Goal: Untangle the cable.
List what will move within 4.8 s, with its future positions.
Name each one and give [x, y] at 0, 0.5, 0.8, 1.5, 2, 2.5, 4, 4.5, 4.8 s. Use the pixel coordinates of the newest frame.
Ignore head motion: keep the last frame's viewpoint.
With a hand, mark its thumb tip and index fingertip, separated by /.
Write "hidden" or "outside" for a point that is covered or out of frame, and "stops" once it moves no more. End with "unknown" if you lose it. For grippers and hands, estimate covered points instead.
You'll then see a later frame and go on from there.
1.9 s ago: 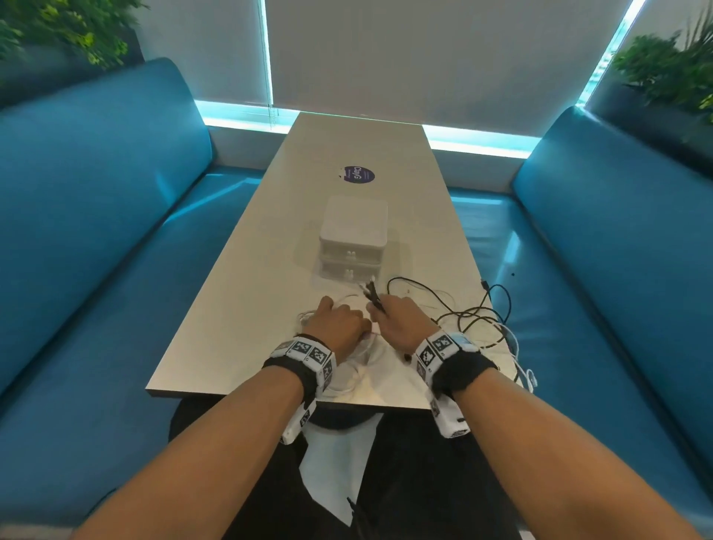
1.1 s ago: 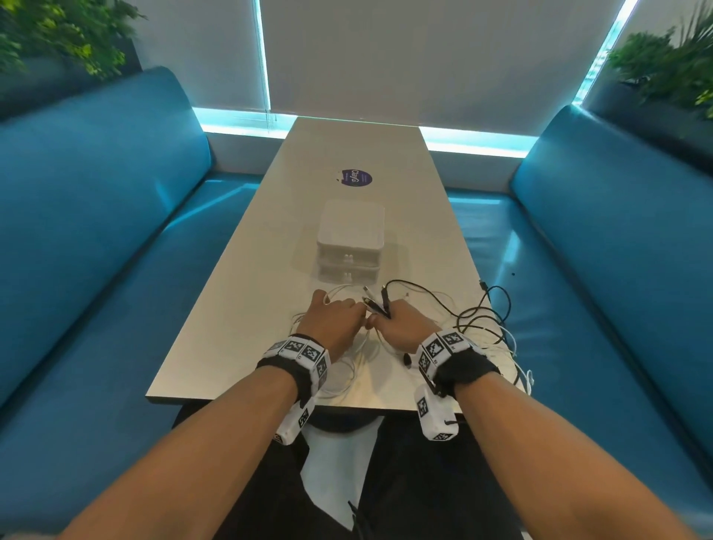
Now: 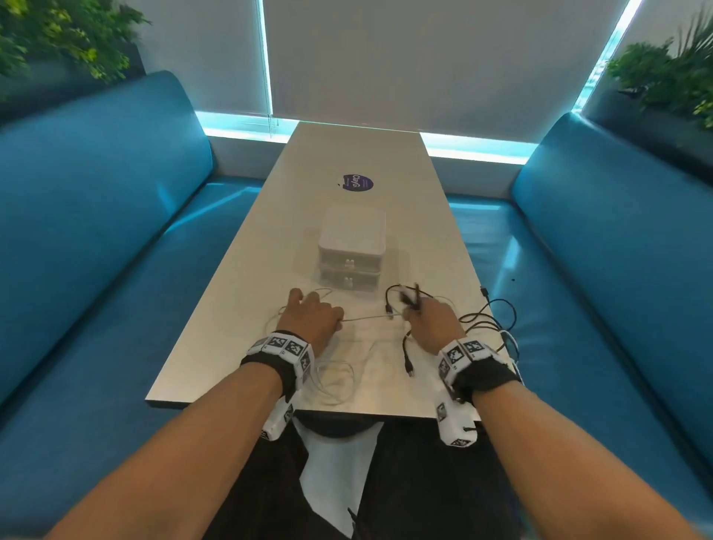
tangled white cable: [340, 356] [355, 367] [356, 368] [357, 368] [351, 361] [350, 370] [337, 365] [357, 375] [352, 373]
left hand: [337, 318]/[336, 325] [356, 326]/[346, 335] [357, 321]/[349, 329] [357, 318]/[355, 326] [342, 329]/[343, 325] [361, 315]/[360, 322] [349, 320]/[341, 327] [359, 323]/[359, 331] [357, 324]/[346, 328]
right hand: [405, 310]/[408, 314] [383, 301]/[387, 314] [384, 317]/[390, 320] [382, 323]/[379, 329] [404, 312]/[403, 317] [376, 315]/[379, 323] [396, 323]/[398, 326] [380, 323]/[376, 328] [380, 318]/[383, 323]

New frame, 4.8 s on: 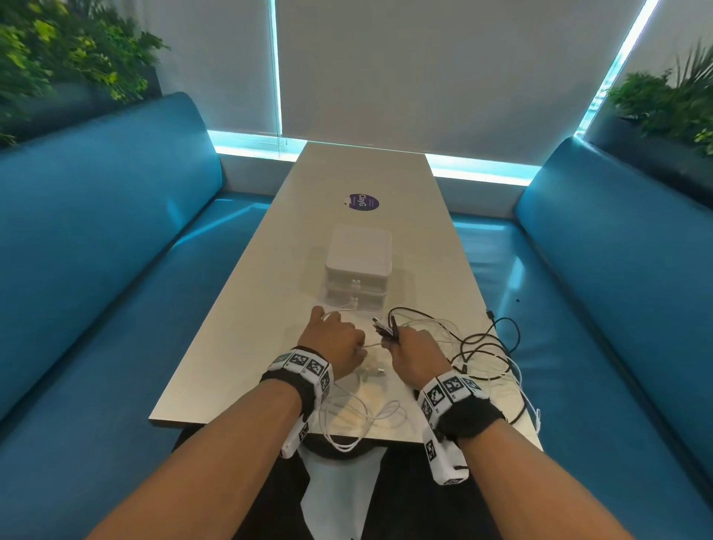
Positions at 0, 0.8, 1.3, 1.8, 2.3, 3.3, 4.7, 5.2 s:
tangled white cable: [356, 395] [358, 363] [346, 330] [340, 338] [354, 364] [359, 351] [286, 353] [290, 353]
left hand: [362, 345]/[351, 348] [354, 339]/[356, 322] [377, 345]/[380, 339] [365, 355]/[366, 354] [369, 351]/[360, 352] [343, 330]/[345, 333] [350, 353]/[363, 347] [374, 352]/[385, 346]
right hand: [386, 339]/[388, 344] [409, 337]/[412, 340] [422, 336]/[422, 341] [405, 354]/[406, 355] [402, 355]/[402, 357] [393, 358]/[398, 357] [413, 336]/[413, 347] [401, 361]/[399, 369]

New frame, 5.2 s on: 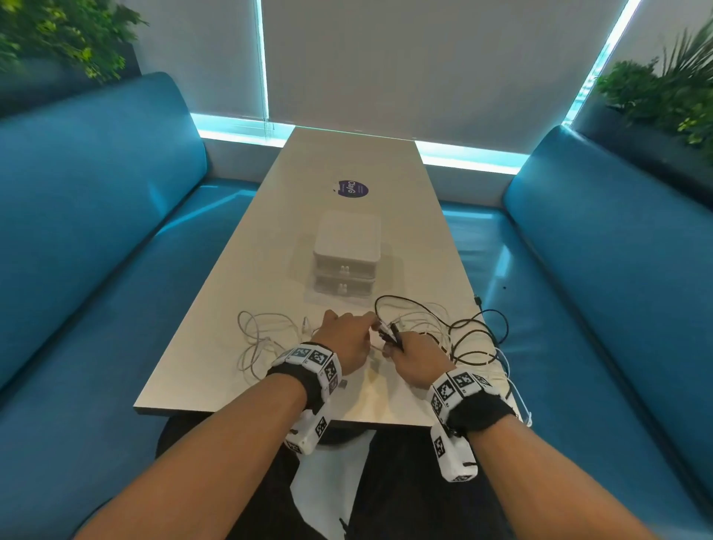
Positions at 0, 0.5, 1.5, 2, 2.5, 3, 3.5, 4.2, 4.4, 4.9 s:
tangled white cable: [278, 340] [257, 342] [255, 339] [255, 339] [330, 354] [328, 354] [312, 330] [333, 332] stops
left hand: [363, 338]/[374, 331] [351, 332]/[357, 325] [390, 330]/[387, 332] [372, 322]/[398, 297] [321, 337]/[336, 338] [318, 337]/[337, 321] [302, 308]/[321, 302] [344, 296]/[345, 302] [336, 303]/[342, 314] [348, 304]/[344, 309]
right hand: [390, 346]/[388, 354] [421, 328]/[423, 332] [378, 354]/[378, 358] [413, 348]/[417, 351] [369, 344]/[360, 356] [359, 343]/[354, 353] [370, 349]/[377, 350] [383, 356]/[390, 352] [375, 349]/[387, 351] [383, 322]/[379, 335]

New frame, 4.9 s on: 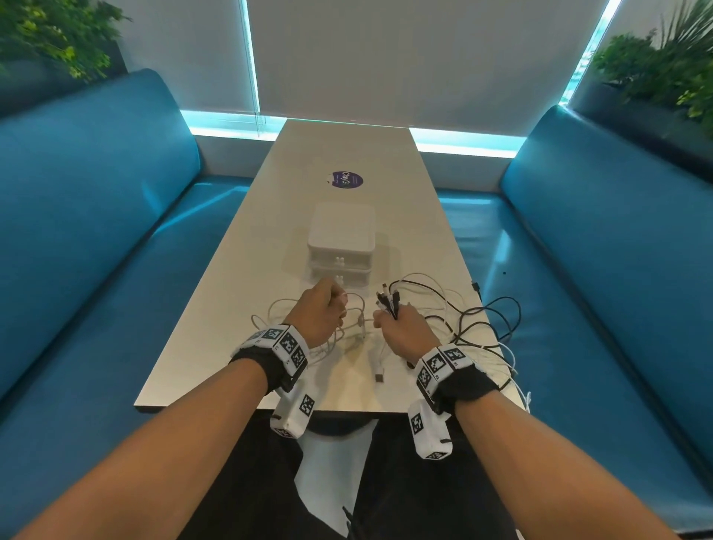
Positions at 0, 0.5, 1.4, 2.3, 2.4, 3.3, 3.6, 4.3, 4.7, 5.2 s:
tangled white cable: [332, 327] [314, 321] [297, 324] [297, 322] [297, 321] [283, 332] [344, 330] [339, 337] [344, 327] [345, 336]
left hand: [343, 295]/[339, 300] [364, 300]/[352, 318] [374, 331]/[375, 338] [356, 338]/[361, 338] [348, 338]/[351, 336] [335, 322]/[336, 334] [340, 313]/[340, 323] [352, 309]/[348, 314] [335, 301]/[326, 317] [349, 307]/[344, 319]
right hand: [379, 311]/[376, 325] [370, 311]/[368, 325] [378, 315]/[381, 324] [366, 291]/[364, 308] [364, 298]/[362, 313] [355, 308]/[362, 326] [384, 305]/[387, 309] [370, 312]/[368, 319] [403, 297]/[405, 302] [370, 308]/[369, 313]

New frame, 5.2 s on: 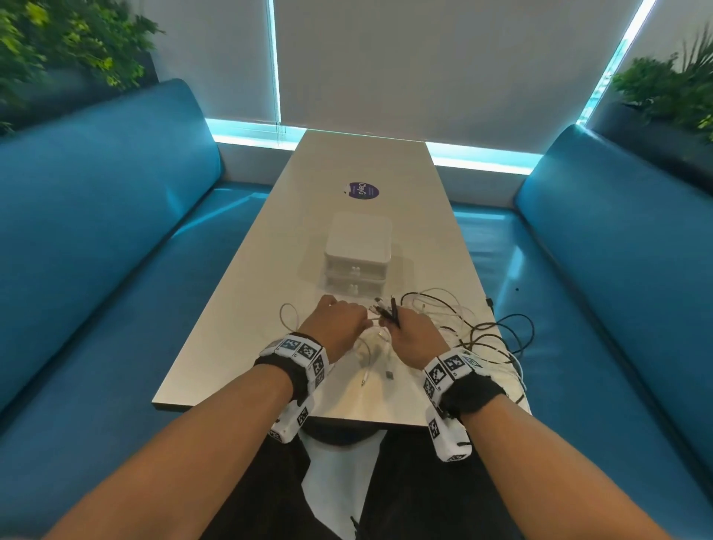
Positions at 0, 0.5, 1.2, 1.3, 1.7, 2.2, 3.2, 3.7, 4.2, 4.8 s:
tangled white cable: [359, 345] [332, 341] [343, 352] [326, 344] [326, 338] [318, 345] [322, 346] [314, 323] [334, 327] [342, 324]
left hand: [363, 317]/[358, 328] [342, 315]/[333, 327] [359, 331]/[350, 336] [368, 332]/[358, 338] [358, 325]/[351, 334] [366, 332]/[357, 332] [358, 309]/[355, 317] [381, 329]/[380, 332] [381, 346]/[383, 356] [380, 345]/[377, 361]
right hand: [384, 319]/[383, 323] [415, 308]/[416, 308] [400, 323]/[399, 329] [397, 320]/[394, 327] [410, 314]/[410, 318] [391, 333]/[393, 338] [394, 325]/[395, 342] [386, 313]/[381, 329] [389, 311]/[385, 325] [393, 301]/[390, 316]

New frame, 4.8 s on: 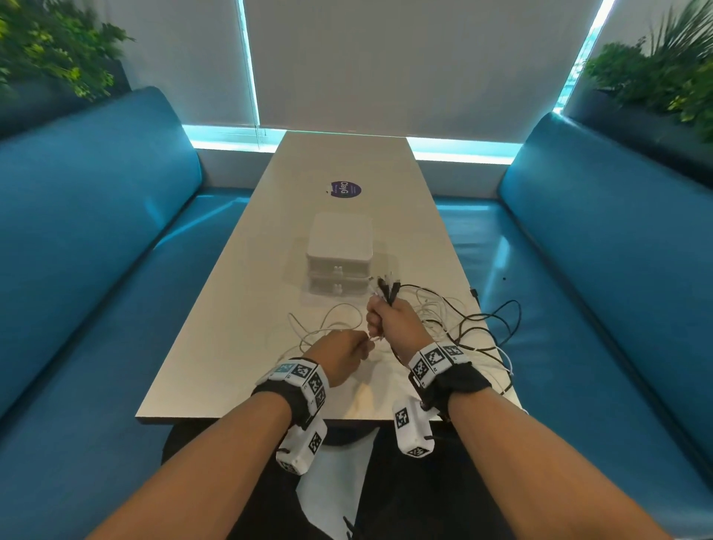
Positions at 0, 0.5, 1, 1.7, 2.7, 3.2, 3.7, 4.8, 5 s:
tangled white cable: [325, 324] [328, 324] [351, 329] [337, 347] [331, 344] [353, 333] [354, 347] stops
left hand: [366, 343]/[363, 359] [376, 349]/[367, 363] [343, 325]/[332, 339] [352, 327]/[338, 326] [363, 339]/[356, 348] [320, 325]/[308, 339] [343, 326]/[334, 331] [341, 304]/[345, 304] [358, 280]/[367, 286]
right hand: [375, 298]/[372, 313] [372, 296]/[366, 310] [396, 300]/[391, 310] [360, 323]/[359, 335] [367, 319]/[372, 334] [406, 318]/[415, 324] [375, 309]/[373, 325] [372, 310]/[375, 316] [364, 315]/[366, 324]

